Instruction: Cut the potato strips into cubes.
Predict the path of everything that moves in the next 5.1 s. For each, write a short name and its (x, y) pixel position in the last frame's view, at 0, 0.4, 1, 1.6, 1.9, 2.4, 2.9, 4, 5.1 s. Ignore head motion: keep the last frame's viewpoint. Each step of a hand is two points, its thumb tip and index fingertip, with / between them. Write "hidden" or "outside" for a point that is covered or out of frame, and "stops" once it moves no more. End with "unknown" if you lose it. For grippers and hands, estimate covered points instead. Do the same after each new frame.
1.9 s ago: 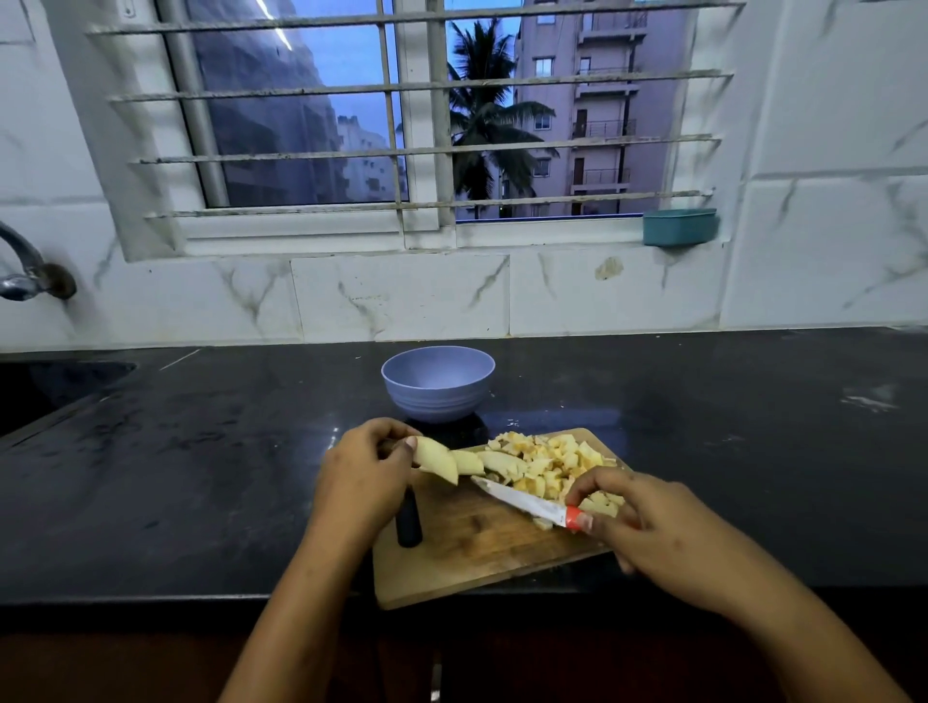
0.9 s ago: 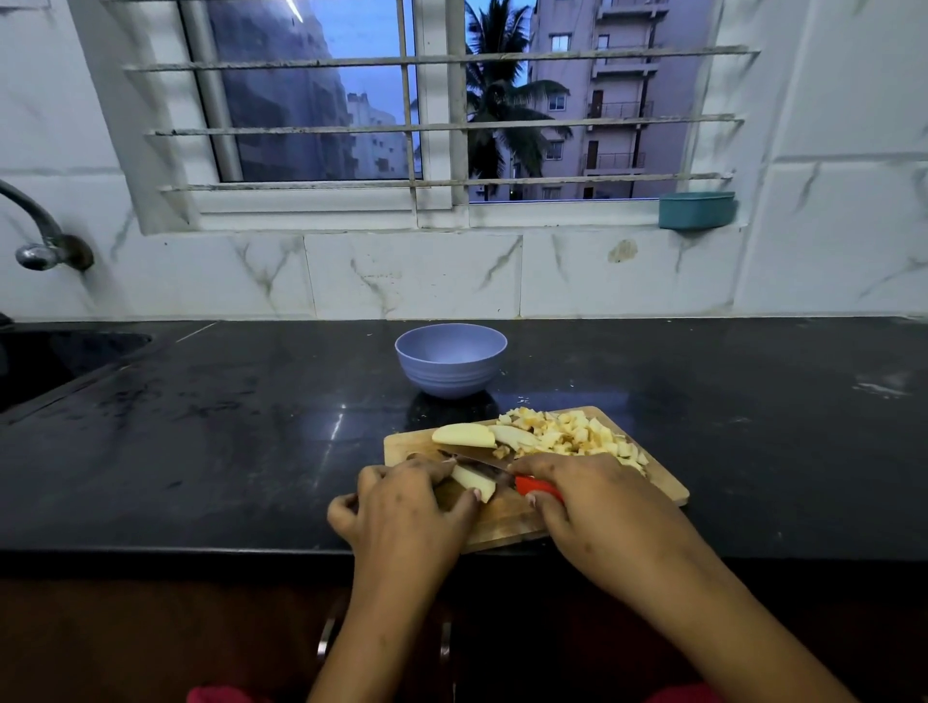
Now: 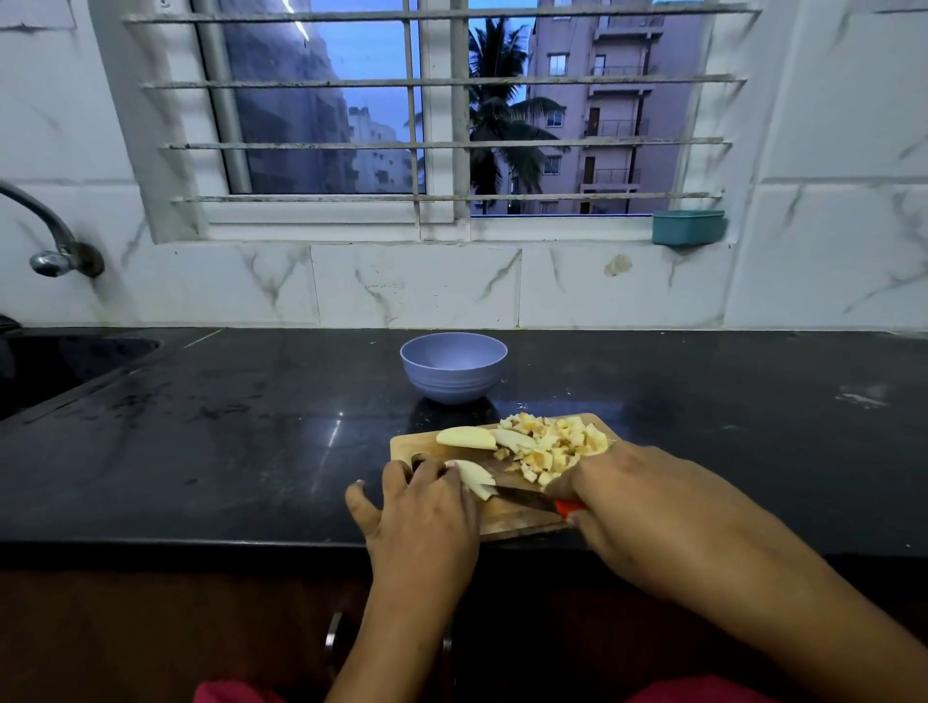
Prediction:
red-handled knife: (539, 502) (568, 502) (514, 473) (537, 502) (583, 472) (549, 464) (556, 458) (558, 470) (544, 480)
peeled potato wedge: (473, 477) (472, 474) (475, 476) (475, 475) (474, 474) (477, 473) (486, 466) (479, 463) (493, 475)
left hand: (466, 474)/(467, 468) (489, 468)/(459, 453) (489, 470)/(462, 447) (489, 473)/(463, 458) (490, 470)/(465, 431) (463, 451)/(464, 447) (476, 451)/(483, 450) (486, 459)/(469, 452) (494, 480)/(491, 456)
right hand: (574, 491)/(543, 495) (586, 490)/(554, 471) (533, 473)/(508, 455) (583, 519)/(531, 478) (602, 473)/(568, 445) (564, 469)/(545, 430) (566, 461)/(553, 422) (572, 479)/(553, 438) (554, 490)/(541, 444)

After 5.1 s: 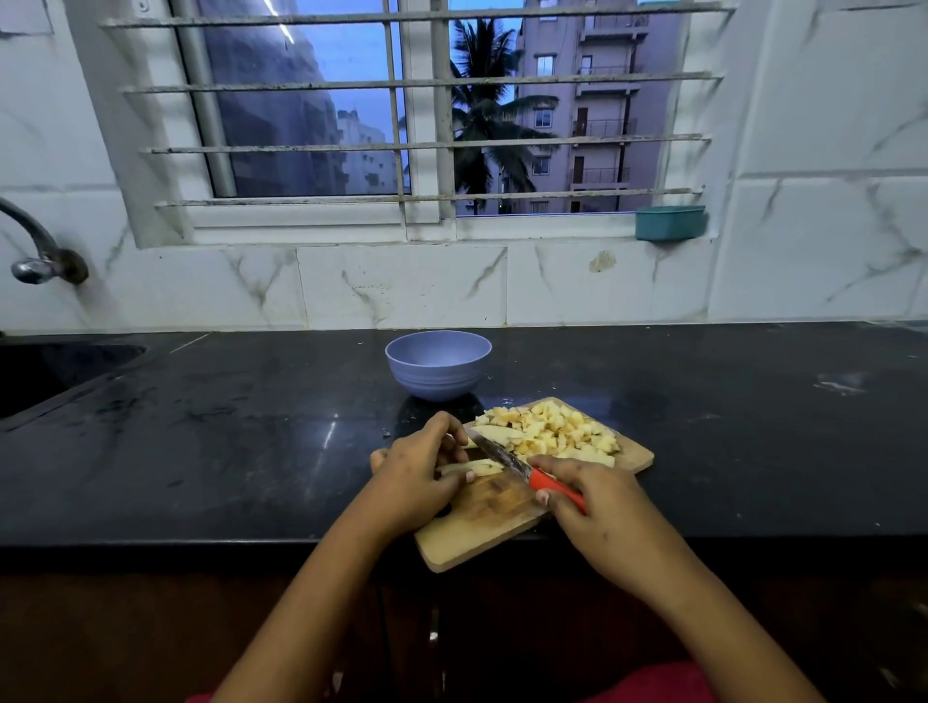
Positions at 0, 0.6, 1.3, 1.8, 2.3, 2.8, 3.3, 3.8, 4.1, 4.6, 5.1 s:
red-handled knife: (525, 471) (521, 465) (514, 479) (505, 476) (497, 467) (486, 471) (500, 462) (479, 475) (480, 482) (492, 471) (461, 475)
peeled potato wedge: (476, 468) (482, 464) (476, 461) (474, 461) (461, 465) (465, 467) (457, 469) (460, 468) (457, 471) (453, 471) (449, 471)
left hand: (477, 474)/(473, 449) (482, 465)/(470, 449) (468, 454)/(471, 454) (470, 458)/(472, 461) (472, 466)/(470, 453) (460, 462)/(465, 464) (465, 472)/(456, 458) (453, 469)/(453, 467) (453, 471)/(450, 467) (445, 477)/(446, 452) (443, 465)/(449, 462)
right hand: (534, 480)/(522, 436) (532, 471)/(518, 429) (537, 483)/(509, 432) (559, 515)/(513, 435) (539, 495)/(502, 428) (538, 516)/(494, 443) (532, 468)/(502, 421) (511, 492)/(473, 439) (520, 513)/(480, 448) (527, 489)/(490, 428) (496, 496)/(455, 450)

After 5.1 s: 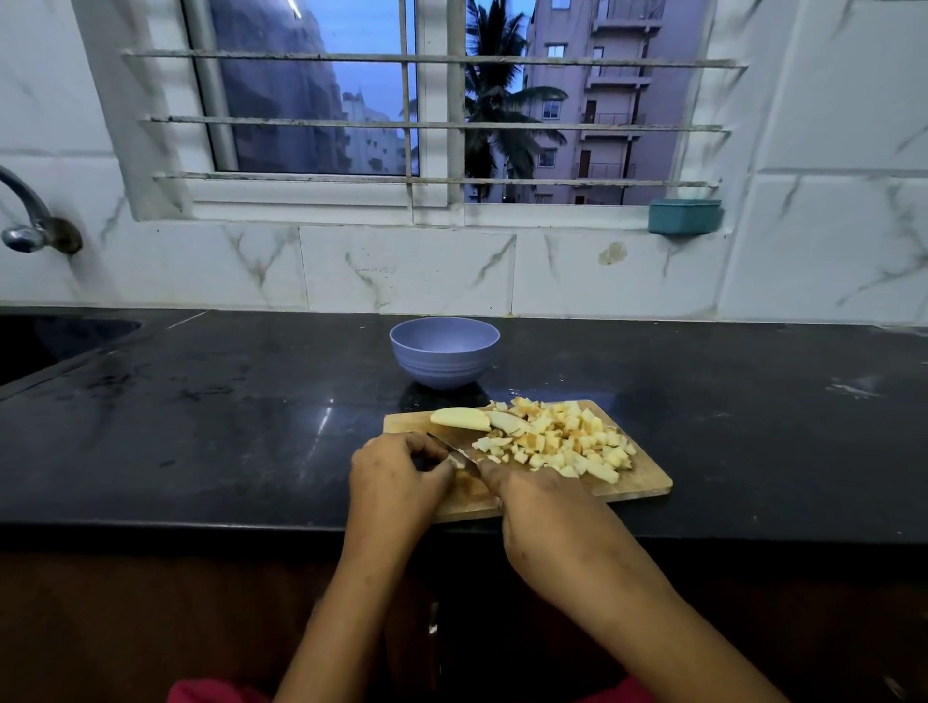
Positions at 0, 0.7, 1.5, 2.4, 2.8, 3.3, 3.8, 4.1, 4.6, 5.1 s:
red-handled knife: (470, 465) (550, 452) (562, 419) (538, 458) (527, 451) (496, 443) (481, 436) (474, 433) (476, 436) (504, 453)
peeled potato wedge: (460, 419) (460, 419) (471, 419) (463, 430) (460, 447) stops
left hand: (450, 454)/(455, 451) (460, 435)/(464, 427) (461, 420)/(471, 399) (450, 416)/(462, 405) (440, 429)/(473, 434) (481, 451)/(442, 387) (482, 450)/(469, 431) (473, 451)/(470, 441) (465, 452)/(467, 445) (462, 453)/(462, 431)
right hand: (506, 488)/(464, 439) (607, 496)/(568, 416) (579, 435)/(562, 392) (565, 454)/(535, 414) (550, 454)/(528, 411) (527, 455)/(494, 397) (518, 475)/(487, 406) (509, 466)/(482, 409) (506, 468)/(481, 419) (550, 490)/(510, 420)

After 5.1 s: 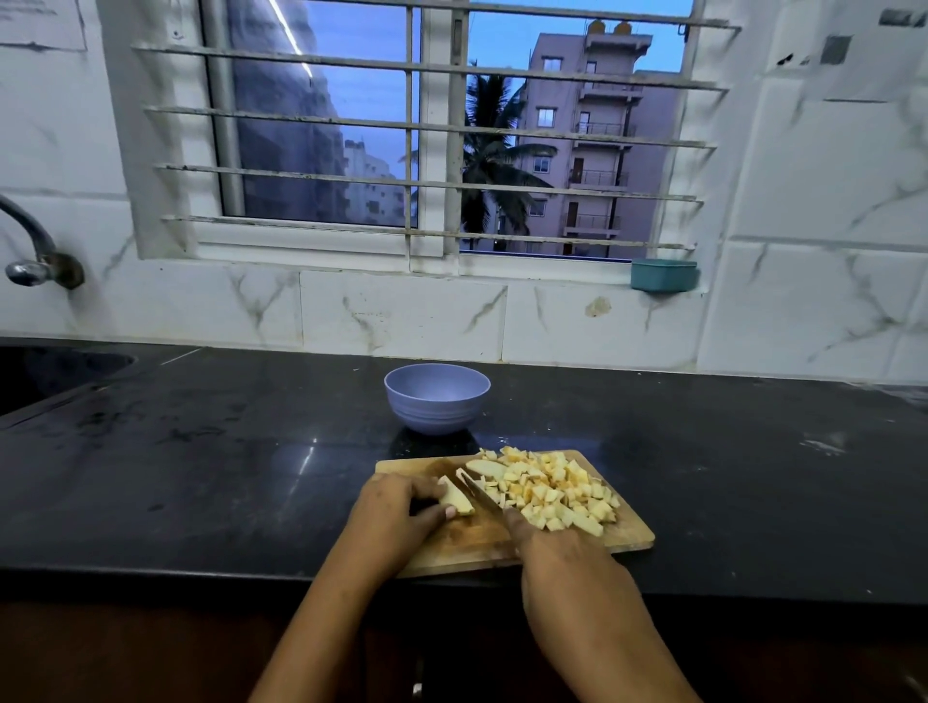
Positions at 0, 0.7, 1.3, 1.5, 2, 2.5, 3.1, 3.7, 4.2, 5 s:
red-handled knife: (493, 504) (454, 500) (489, 508) (473, 515) (494, 462) (497, 445) (502, 442) (504, 442) (505, 491) (493, 519)
potato strip: hidden hidden hidden hidden hidden (470, 493) (470, 493) (470, 493) (465, 519) (462, 514)
left hand: (452, 503)/(453, 480) (449, 495)/(454, 484) (451, 499)/(441, 482) (449, 497)/(440, 483) (493, 500)/(480, 449) (445, 481)/(482, 474) (445, 477)/(464, 456) (439, 483)/(470, 475) (462, 514)/(449, 516) (463, 499)/(461, 498)
right hand: (537, 544)/(499, 472) (482, 531)/(460, 475) (509, 512)/(486, 460) (495, 522)/(474, 475) (501, 480)/(489, 434) (506, 475)/(494, 433) (512, 474)/(503, 436) (516, 471)/(506, 432) (524, 513)/(500, 463) (545, 562)/(506, 486)

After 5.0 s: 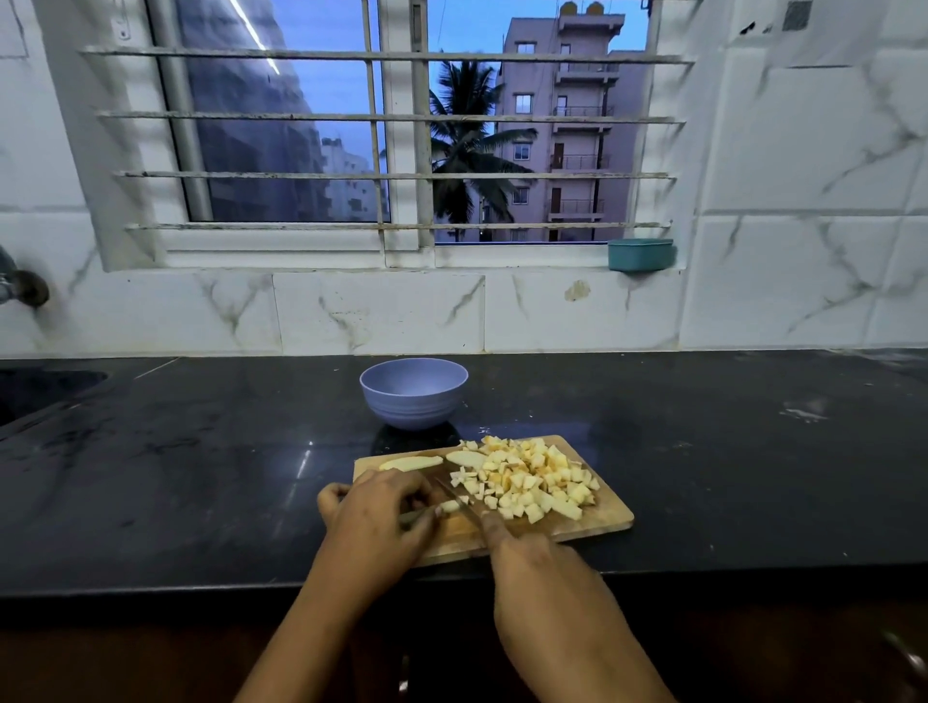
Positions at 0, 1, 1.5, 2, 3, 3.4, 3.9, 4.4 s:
red-handled knife: (468, 512) (471, 517) (451, 520) (431, 524) (489, 497) (491, 487) (490, 488) (476, 482)
potato strip: (439, 509) (422, 522) (415, 524) (413, 523) hidden hidden hidden hidden
potato strip: (413, 465) (413, 465) (413, 465) (413, 465) (420, 464) (424, 463) (433, 478) (439, 510)
left hand: (439, 494)/(437, 492) (415, 540)/(419, 524) (418, 537)/(409, 531) (417, 527)/(408, 523) (418, 455)/(417, 447) (422, 454)/(417, 444) (430, 480)/(433, 474) (425, 497)/(434, 497)
right hand: (522, 551)/(480, 478) (505, 510)/(457, 457) (494, 532)/(446, 476) (478, 548)/(455, 509) (511, 493)/(490, 455) (510, 490)/(490, 448) (507, 493)/(488, 451) (502, 498)/(469, 445)

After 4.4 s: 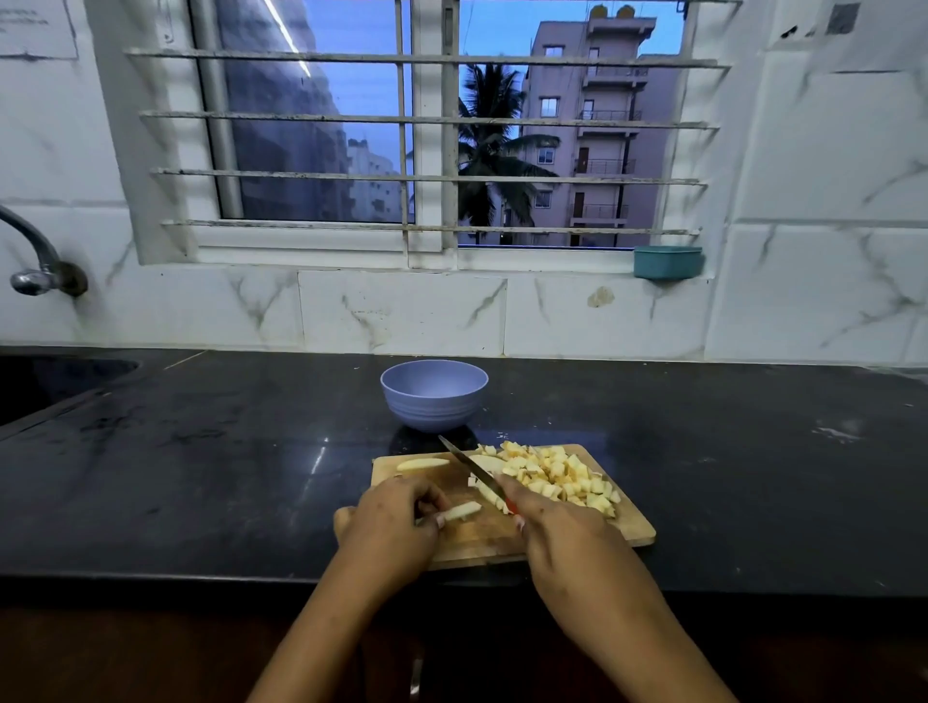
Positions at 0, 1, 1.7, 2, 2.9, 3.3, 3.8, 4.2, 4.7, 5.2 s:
red-handled knife: (496, 487) (461, 521) (476, 497) (518, 490) (504, 502) (469, 502) (464, 508) (463, 508) (458, 515) (458, 520)
potato strip: (422, 464) (422, 464) (422, 464) (424, 469) (428, 483) (443, 510) (451, 509) (453, 508) (460, 500) (467, 500)
left hand: (443, 499)/(452, 500) (446, 521)/(431, 496) (427, 514)/(413, 478) (429, 492)/(439, 460) (412, 477)/(428, 464) (436, 496)/(449, 481) (443, 495)/(444, 485) (448, 500)/(440, 488) (429, 503)/(435, 490) (419, 498)/(435, 485)
right hand: (522, 504)/(490, 450) (511, 559)/(465, 482) (518, 522)/(474, 458) (543, 496)/(513, 442) (525, 499)/(502, 458) (510, 534)/(473, 464) (511, 559)/(473, 477) (513, 545)/(472, 476) (504, 552)/(463, 480) (501, 563)/(461, 485)

